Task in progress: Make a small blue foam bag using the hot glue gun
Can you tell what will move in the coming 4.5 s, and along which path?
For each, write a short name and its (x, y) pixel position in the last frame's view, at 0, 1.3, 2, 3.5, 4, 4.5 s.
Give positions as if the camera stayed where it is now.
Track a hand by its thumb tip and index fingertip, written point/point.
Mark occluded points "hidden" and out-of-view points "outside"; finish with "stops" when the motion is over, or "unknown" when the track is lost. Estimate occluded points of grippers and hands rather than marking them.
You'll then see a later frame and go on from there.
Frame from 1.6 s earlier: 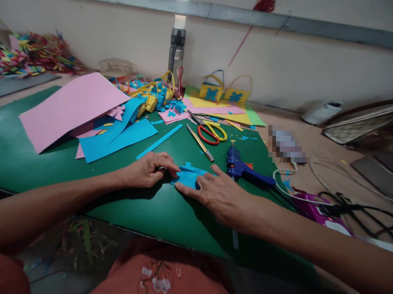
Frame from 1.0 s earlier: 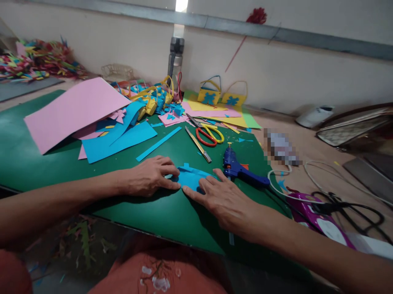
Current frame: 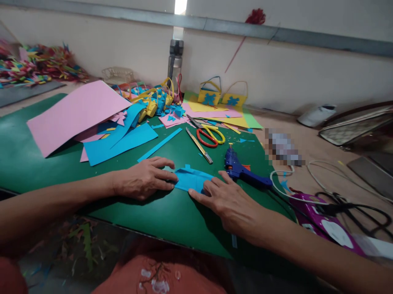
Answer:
folded blue foam bag: (192, 180) (201, 180) (202, 183) (205, 185) (201, 184) (210, 178)
left hand: (164, 186)/(171, 191) (183, 198)/(185, 198) (189, 204)/(193, 200) (189, 206)/(195, 199) (188, 199)/(193, 189) (212, 188)/(212, 187)
right hand: (214, 205)/(187, 192) (227, 211)/(197, 196) (221, 207)/(205, 198) (242, 208)/(219, 202) (213, 189)/(205, 169) (222, 169)/(214, 148)

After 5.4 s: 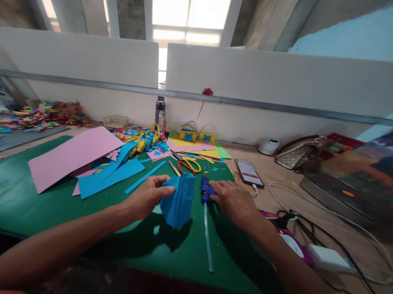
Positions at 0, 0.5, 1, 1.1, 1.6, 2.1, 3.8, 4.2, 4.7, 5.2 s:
folded blue foam bag: (178, 200) (165, 191) (163, 190) (164, 190) (163, 193) (163, 194) (164, 195) (165, 195) (162, 184) (156, 182)
dark blue hot glue gun: (207, 189) (207, 189) (226, 184) (227, 191) (206, 199) (204, 199) (206, 200) (204, 201) (247, 171) (220, 193)
left hand: (179, 189)/(172, 188) (173, 179)/(169, 180) (171, 175)/(169, 182) (171, 174)/(169, 183) (171, 175)/(170, 187) (172, 176)/(171, 188) (172, 178)/(170, 189) (172, 177)/(171, 187) (166, 170)/(165, 180) (161, 169)/(161, 176)
right hand: (213, 194)/(209, 187) (228, 196)/(216, 191) (218, 194)/(213, 192) (215, 205)/(208, 201) (210, 213)/(199, 184) (211, 214)/(198, 183) (207, 213)/(201, 185) (207, 215)/(200, 186) (239, 182)/(250, 161) (237, 200)/(225, 185)

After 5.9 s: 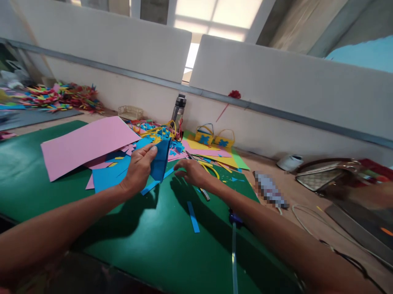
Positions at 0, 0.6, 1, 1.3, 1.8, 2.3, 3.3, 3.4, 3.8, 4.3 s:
folded blue foam bag: (160, 159) (160, 161) (158, 160) (155, 152) (210, 209) (213, 240) (204, 247) (205, 247) (204, 249) (204, 253)
long blue foam strip: (158, 180) (159, 189) (167, 190) (208, 206) hidden hidden hidden hidden hidden hidden
left hand: (160, 145)/(161, 150) (162, 148)/(162, 154) (163, 150)/(159, 154) (158, 142)/(157, 141) (212, 195)/(215, 199) (231, 220)/(221, 233) (227, 230)/(204, 230) (226, 230)/(204, 229) (228, 233)/(202, 229) (232, 237)/(202, 233)
right hand: (176, 173)/(174, 170) (177, 183)/(174, 182) (178, 185)/(178, 189) (207, 188)/(200, 189) (247, 204)/(244, 210) (251, 212)/(248, 218) (289, 229)/(273, 212) (289, 230)/(275, 217) (289, 232)/(272, 220) (283, 241)/(268, 225)

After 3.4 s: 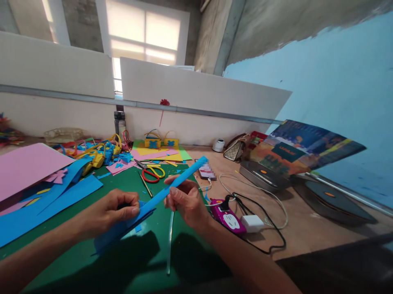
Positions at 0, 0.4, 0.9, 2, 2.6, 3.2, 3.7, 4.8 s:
long blue foam strip: (173, 186) (172, 188) (167, 193) (170, 190) (167, 188) (186, 183) (178, 180) (178, 175)
left hand: (141, 208)/(126, 216) (141, 209)/(125, 217) (143, 211)/(125, 220) (144, 210)/(133, 229) (143, 209)/(136, 224) (143, 212)/(137, 228) (143, 206)/(141, 217) (146, 207)/(143, 215)
right hand: (169, 187)/(165, 183) (168, 188)/(166, 186) (163, 196)/(164, 190) (157, 191)/(163, 207) (160, 186)/(165, 203) (152, 211)/(151, 204) (156, 194)/(159, 205) (158, 189)/(162, 196)

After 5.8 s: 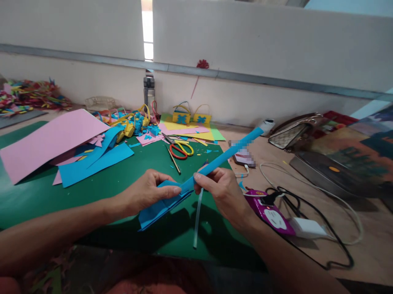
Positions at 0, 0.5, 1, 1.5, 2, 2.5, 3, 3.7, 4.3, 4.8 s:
folded blue foam bag: (162, 206) (162, 206) (161, 205) (162, 206) (162, 206) (162, 205) (162, 205) (162, 211) (162, 214) (161, 211)
long blue foam strip: (222, 158) (221, 158) (222, 158) (225, 159) (227, 159) (225, 159) (226, 157) (209, 154) stops
left hand: (184, 190)/(177, 196) (183, 192)/(178, 196) (181, 191)/(179, 195) (182, 191)/(178, 197) (181, 191)/(178, 196) (181, 191)/(177, 195) (180, 194)/(177, 199) stops
right hand: (194, 172)/(196, 185) (193, 174)/(196, 187) (192, 174)/(194, 183) (186, 180)/(188, 186) (187, 179)/(189, 188) (184, 183)/(180, 183) (183, 188)/(177, 185) (184, 177)/(175, 183) (180, 189)/(176, 189) (181, 185)/(175, 183)

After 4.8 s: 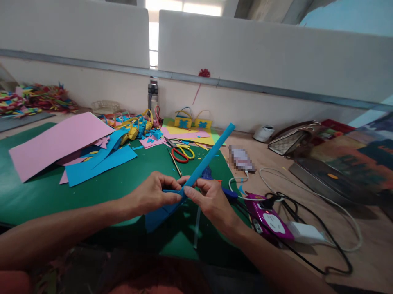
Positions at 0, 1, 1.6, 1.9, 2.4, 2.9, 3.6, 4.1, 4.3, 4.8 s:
folded blue foam bag: (163, 211) (165, 208) (177, 183) (175, 172) (176, 173) (176, 178) (178, 181) stops
long blue foam strip: (208, 158) (201, 162) (181, 162) (172, 155) (163, 157) (142, 167) (138, 176) (136, 177) (136, 176) (135, 179)
left hand: (182, 197)/(182, 198) (183, 199)/(181, 198) (182, 193)/(180, 197) (180, 189)/(178, 194) (176, 194)/(175, 195) (178, 192)/(175, 197) (176, 194)/(173, 201) stops
right hand: (183, 187)/(177, 185) (183, 186)/(180, 185) (183, 190)/(187, 183) (186, 188)/(182, 191) (186, 192)/(179, 192) (189, 192)/(183, 197) (185, 199)/(180, 199) (184, 194)/(182, 198) (187, 194)/(181, 197) (183, 198)/(180, 198)

